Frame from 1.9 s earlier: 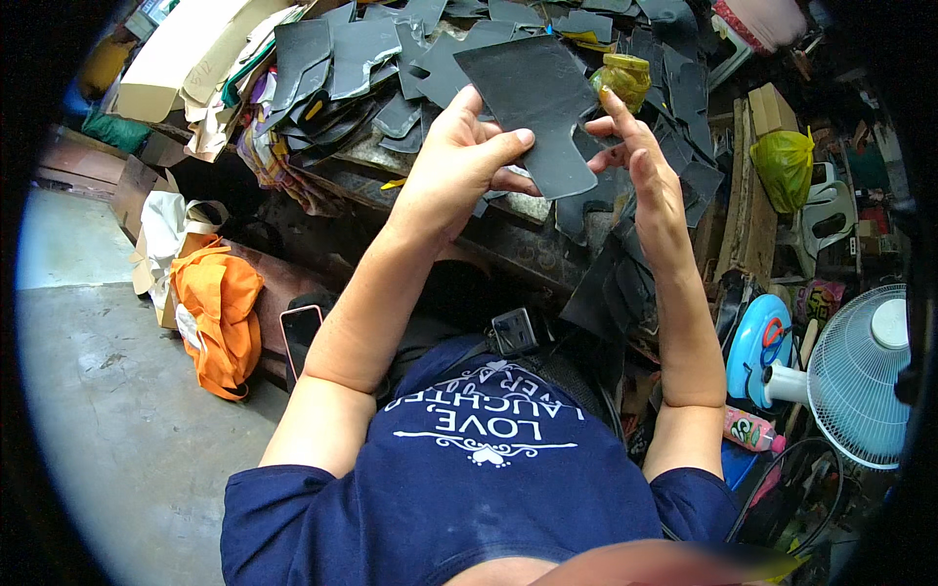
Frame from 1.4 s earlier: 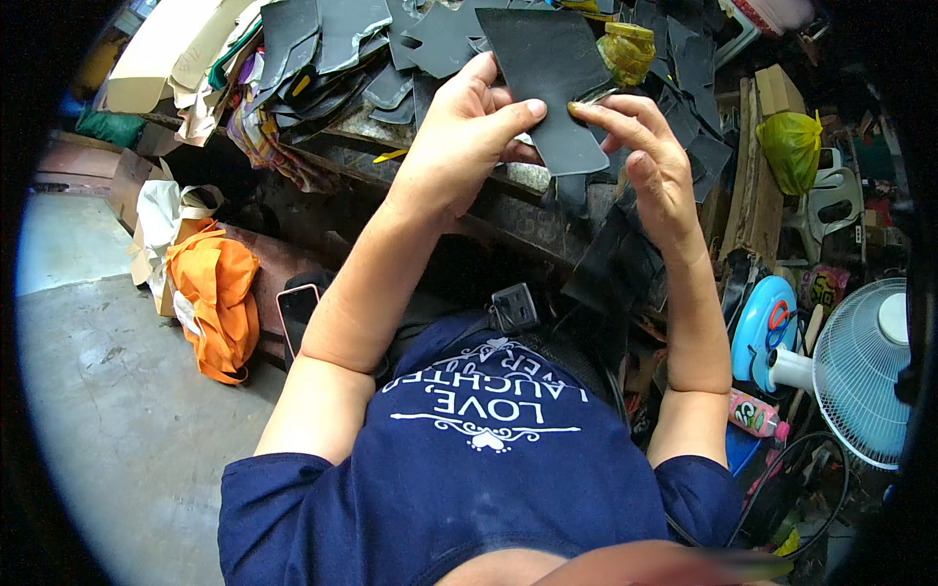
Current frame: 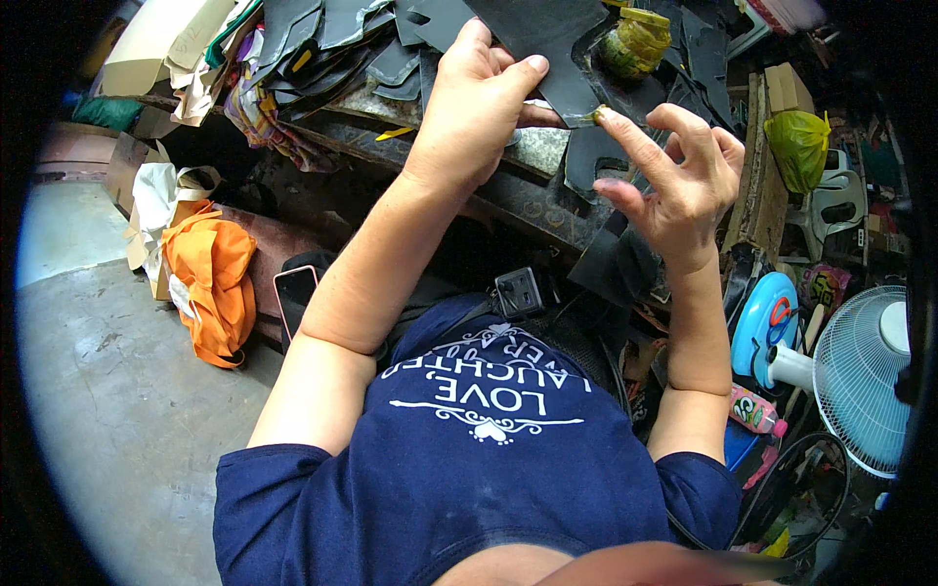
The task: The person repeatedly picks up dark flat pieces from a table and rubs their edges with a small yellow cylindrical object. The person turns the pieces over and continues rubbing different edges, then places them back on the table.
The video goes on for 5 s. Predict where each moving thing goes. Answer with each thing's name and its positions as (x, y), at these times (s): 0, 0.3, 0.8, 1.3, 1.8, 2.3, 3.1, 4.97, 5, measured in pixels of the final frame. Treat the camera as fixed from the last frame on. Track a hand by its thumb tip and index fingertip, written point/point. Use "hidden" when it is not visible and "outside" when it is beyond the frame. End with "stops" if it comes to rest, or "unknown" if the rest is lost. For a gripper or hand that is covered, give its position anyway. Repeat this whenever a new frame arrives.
dark flat leather piece: (550, 37) (541, 34) outside outside outside stops
left hand: (545, 55)/(532, 28) (535, 58)/(524, 33) (487, 29)/(469, 12) outside outside (646, 63)/(625, 14) (645, 72)/(629, 16) (651, 51)/(637, 20) (649, 45)/(637, 20)
right hand: (585, 189)/(607, 116) (613, 181)/(642, 125) (712, 116)/(712, 82) (692, 128)/(698, 89) (691, 67)/(712, 23) (641, 30)/(644, 3) (644, 28)/(645, 9) (645, 66)/(693, 17) (648, 64)/(695, 16)

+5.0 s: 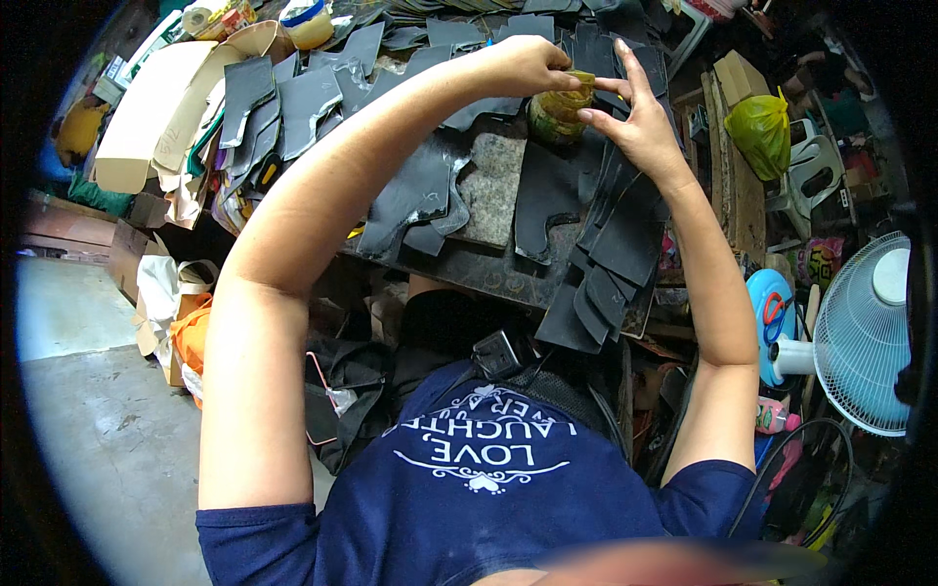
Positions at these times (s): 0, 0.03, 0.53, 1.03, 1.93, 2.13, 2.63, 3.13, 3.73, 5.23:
yellow glue jar lid: (576, 82) (576, 81) (571, 69) (557, 58) (577, 81) (568, 80) stops
dark flat leather piece: (469, 90) (469, 90) (469, 90) (469, 90) (469, 90) (469, 90) (469, 72) (495, 146) (458, 173) (456, 149)
left hand: (582, 93)/(566, 64) (579, 89)/(566, 64) (565, 65)/(553, 63) (555, 46)/(539, 41) (576, 82)/(572, 47) (507, 59)/(486, 39) (454, 70)/(432, 55) (512, 167)/(506, 142) (486, 194)/(484, 156) (471, 168)/(465, 134)
right hand: (578, 112)/(615, 45) (580, 109)/(616, 43) (568, 118)/(596, 38) (583, 117)/(583, 69) (591, 150)/(603, 105) (597, 146)/(602, 114) (593, 141)/(590, 98) (546, 163)/(581, 73) (550, 196)/(527, 141) (558, 238)/(531, 205)

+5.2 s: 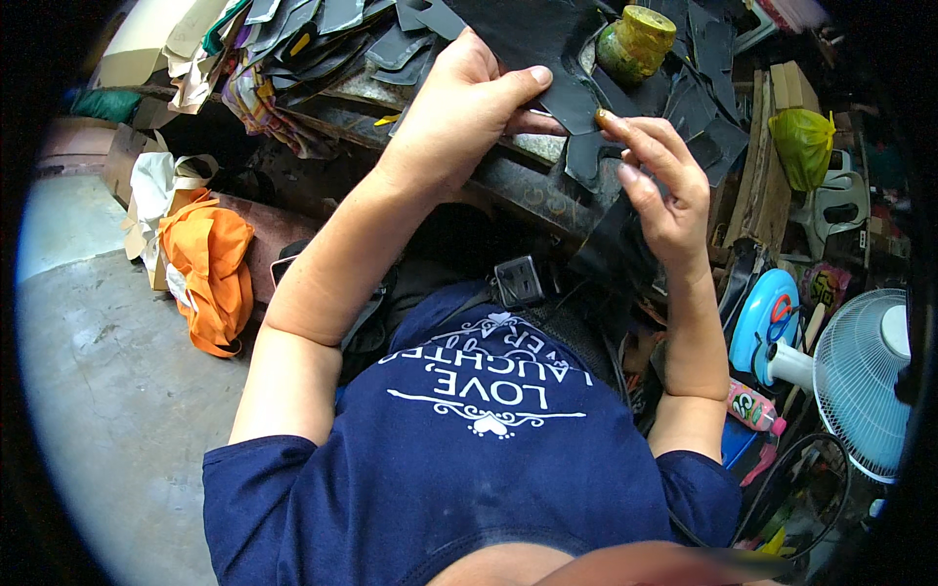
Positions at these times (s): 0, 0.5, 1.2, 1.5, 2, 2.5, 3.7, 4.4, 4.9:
dark flat leather piece: (542, 41) (519, 23) outside stops
dark flat leather piece: (552, 6) (552, 6) (552, 6) (552, 6) outside (594, 86) (555, 60) (582, 78) (683, 177)
left hand: (548, 69)/(542, 36) (496, 66)/(488, 21) outside outside outside (596, 125)/(583, 92) (560, 85)/(554, 71) (585, 115)/(567, 89) (652, 85)/(654, 37)
right hand: (621, 168)/(602, 124) (625, 165)/(606, 125) (624, 174)/(609, 130) (624, 164)/(611, 121) (648, 170)/(644, 127) (644, 108)/(692, 47) (629, 164)/(611, 143) (669, 168)/(676, 129) (695, 168)/(735, 120)

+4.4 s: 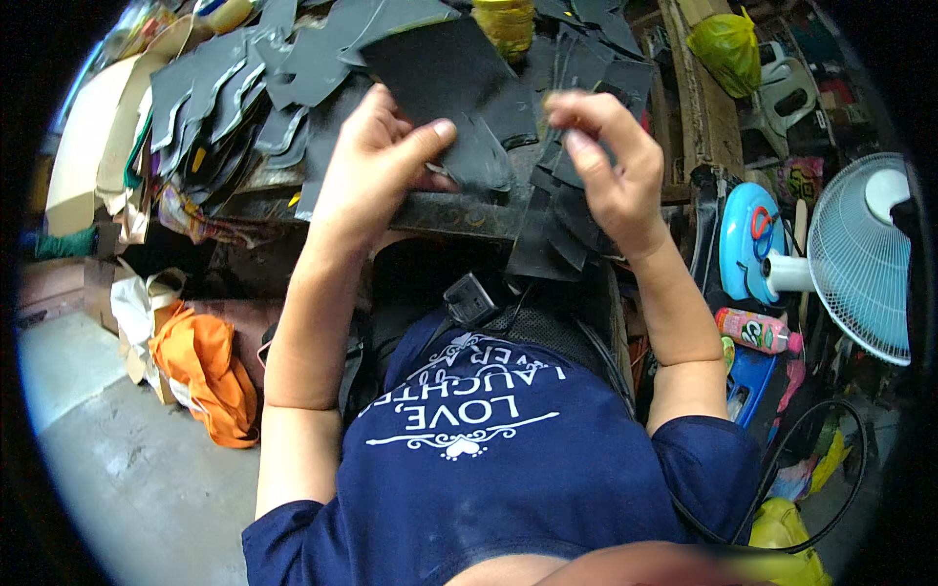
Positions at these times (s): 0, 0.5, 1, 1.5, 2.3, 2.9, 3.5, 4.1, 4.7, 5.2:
dark flat leather piece: (444, 88) (588, 144) stops
dark flat leather piece: (377, 21) (377, 21) (377, 21) (377, 21) (377, 21) outside (407, 120) (423, 131) (400, 117) (413, 108)
left hand: (458, 123)/(438, 104) (522, 60)/(505, 11) outside outside (504, 16)/outside (363, 7)/outside (448, 146)/(426, 122) (462, 160)/(451, 116) (438, 131)/(420, 89) (446, 130)/(424, 91)
right hand: (563, 138)/(554, 96) (607, 121)/(628, 55) (570, 48)/(566, 7) (507, 52)/(519, 11) (628, 60)/(634, 25) (593, 107)/(599, 50) (552, 136)/(518, 79) (528, 166)/(489, 141) (550, 183)/(515, 151) (506, 224)/(478, 187)

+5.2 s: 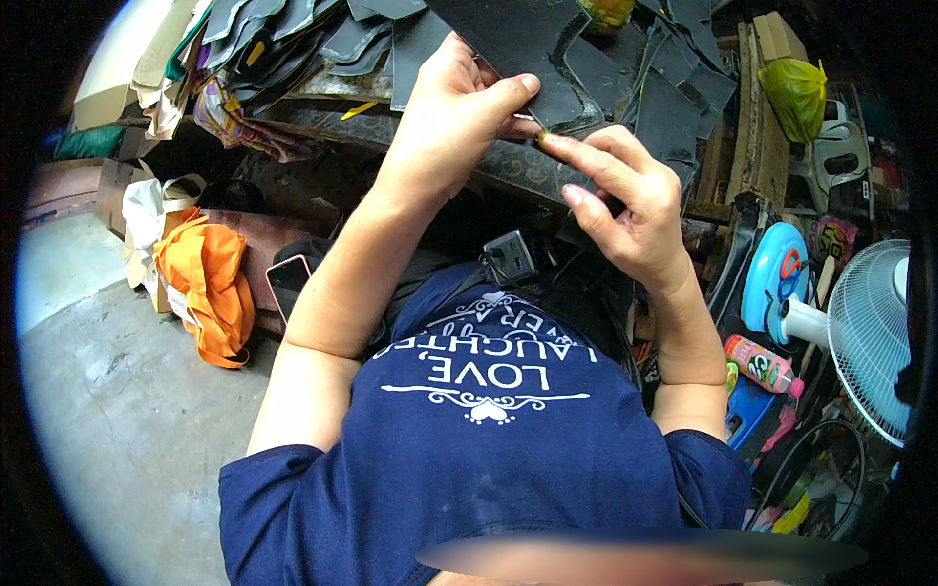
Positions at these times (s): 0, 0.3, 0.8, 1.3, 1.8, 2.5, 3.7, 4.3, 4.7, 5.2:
dark flat leather piece: (525, 41) (602, 89) (738, 62) (686, 67) (684, 78) stops
dark flat leather piece: outside outside outside outside outside (580, 69) (516, 46) (519, 35) (534, 42) (574, 83)
left hand: (537, 78)/(519, 37) (581, 135)/(579, 84) (622, 83)/(609, 38) outside outside (579, 90)/(575, 83) (523, 71)/(514, 65) (526, 69)/(523, 33) (532, 79)/(534, 50) (541, 113)/(563, 71)
right hand: (575, 187)/(557, 142) (648, 135)/(683, 64) (729, 75)/(775, 28) (695, 87)/(739, 44) (699, 104)/(754, 57) (619, 91)/(663, 17) (612, 132)/(592, 113) (586, 170)/(553, 132) (623, 131)/(588, 97) (670, 142)/(670, 84)

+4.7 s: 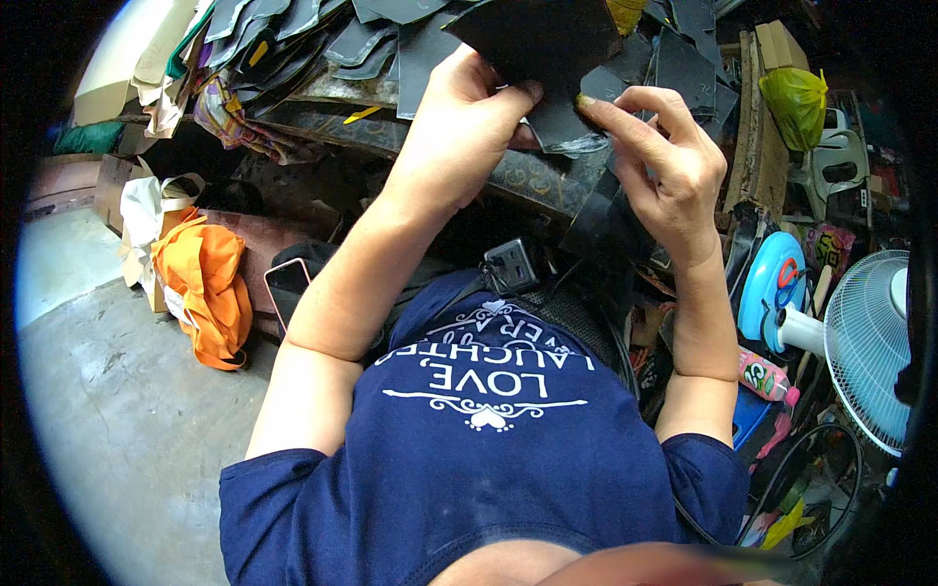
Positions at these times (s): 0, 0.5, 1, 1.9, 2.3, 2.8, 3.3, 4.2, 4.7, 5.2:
dark flat leather piece: (542, 51) (583, 92) (766, 96) (701, 59) stops
dark flat leather piece: outside outside outside outside outside outside outside outside (549, 65) (514, 61)
left hand: (538, 88)/(541, 58) (547, 123)/(569, 81) (576, 140)/(589, 103) outside outside outside outside outside (544, 111)/(546, 93) (521, 100)/(533, 95)
right hand: (627, 143)/(595, 109) (674, 155)/(677, 97) (747, 101)/(796, 72) (707, 42)/(737, 8) (631, 19)/outside (589, 23)/outside (659, 45)/(666, 19) (681, 84)/(703, 20) (593, 77)/outside (601, 117)/(589, 58)

